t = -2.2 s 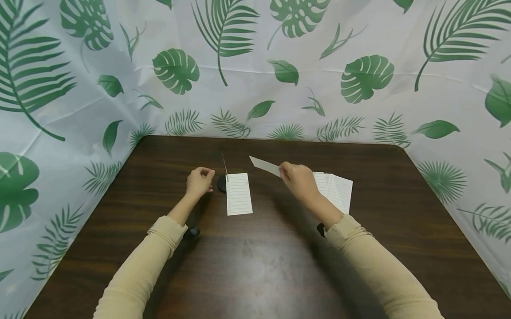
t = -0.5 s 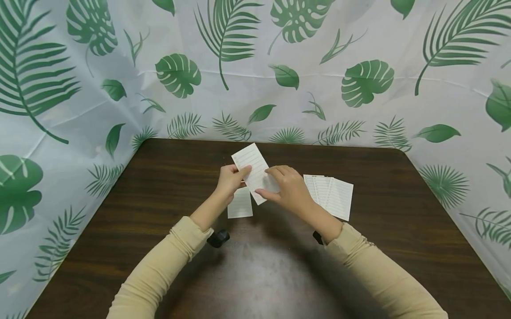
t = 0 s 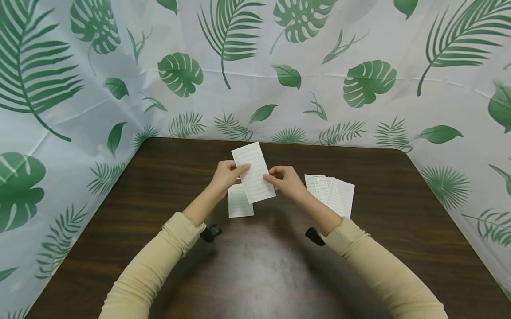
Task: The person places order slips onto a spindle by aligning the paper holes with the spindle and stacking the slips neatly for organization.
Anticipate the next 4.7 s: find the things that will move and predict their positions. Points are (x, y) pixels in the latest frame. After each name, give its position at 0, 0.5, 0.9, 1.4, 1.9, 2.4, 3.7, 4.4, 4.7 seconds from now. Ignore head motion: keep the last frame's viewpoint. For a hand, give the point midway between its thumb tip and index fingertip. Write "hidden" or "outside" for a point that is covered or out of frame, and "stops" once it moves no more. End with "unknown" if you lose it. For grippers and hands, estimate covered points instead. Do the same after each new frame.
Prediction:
white lined order slip: (254, 173) (246, 165) (242, 164) (237, 168) (237, 168) (237, 168) (239, 181) (239, 192) (239, 193)
left hand: (258, 167) (239, 151) (230, 151) (235, 154) (234, 155) (234, 154) (235, 166) (237, 176) (236, 178)
right hand: (273, 177) (264, 172) (259, 171) (255, 175) (254, 175) (255, 174) (256, 186) (258, 197) (258, 200)

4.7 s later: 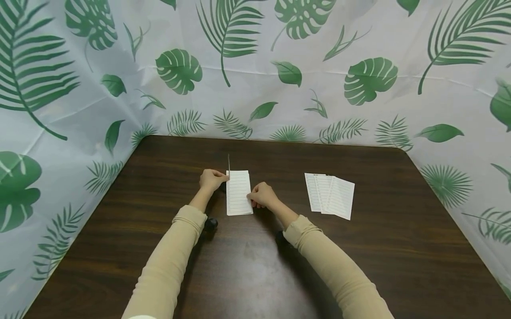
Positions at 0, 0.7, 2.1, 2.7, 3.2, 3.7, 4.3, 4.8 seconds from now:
right hand: (258, 199) (260, 201) (263, 193) (283, 188) (322, 182) (359, 193) (357, 195) (355, 194)

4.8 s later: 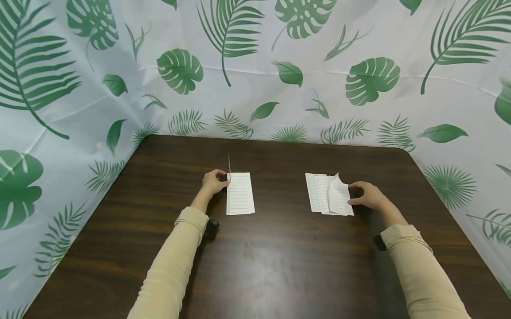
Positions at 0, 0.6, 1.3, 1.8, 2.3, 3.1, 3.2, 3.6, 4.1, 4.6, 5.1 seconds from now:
white lined order slip: (339, 195) (340, 190) (340, 184) (332, 176) (315, 172) (294, 171) (290, 172) (276, 176) (266, 179) (251, 172) (241, 166)
left hand: (237, 179) (239, 177) (238, 178) (238, 176) (231, 171) (236, 174) (241, 173) (259, 173) (261, 169) (249, 160) (238, 152)

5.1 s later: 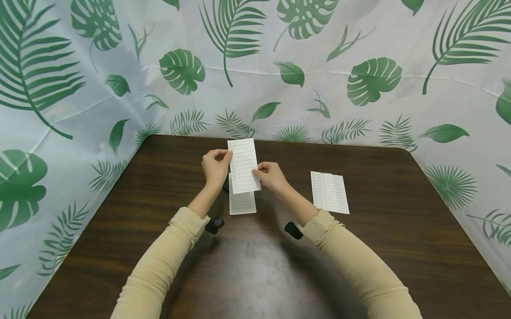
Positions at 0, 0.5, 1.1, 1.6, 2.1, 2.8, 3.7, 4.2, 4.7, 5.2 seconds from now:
white lined order slip: (244, 166) (242, 166) (242, 168) (240, 167) (239, 171) (242, 185) (242, 192) stops
left hand: (240, 152) (239, 152) (238, 154) (239, 153) (237, 156) (238, 172) (238, 180) stops
right hand: (262, 172) (260, 173) (259, 175) (258, 176) (256, 179) (258, 189) (261, 198) (262, 198) (263, 197) (264, 193)

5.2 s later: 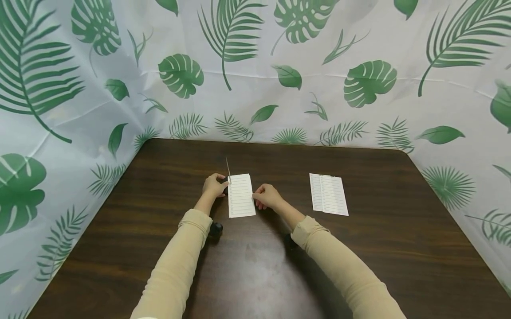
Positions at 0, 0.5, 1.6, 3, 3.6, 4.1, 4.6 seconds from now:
right hand: (263, 195) (266, 196) (331, 187) (343, 196) (347, 190) stops

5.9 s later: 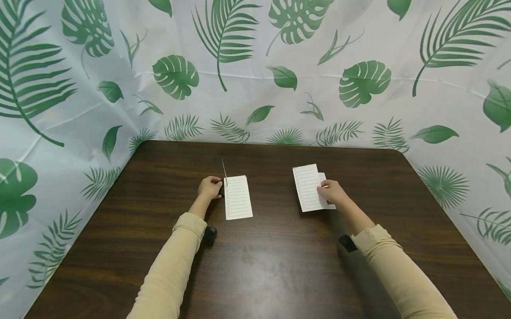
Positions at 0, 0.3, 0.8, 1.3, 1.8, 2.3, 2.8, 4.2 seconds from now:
white lined order slip: (310, 188) (300, 189) (286, 189) (269, 192) (261, 190) (256, 188) (247, 177) (235, 172)
left hand: (230, 181) (227, 181) (225, 182) (245, 182) (257, 177) (257, 178) (245, 166) (233, 156)
right hand: (326, 190) (316, 191) (303, 189) (287, 190) (279, 188) (275, 190) (268, 184) (255, 179)

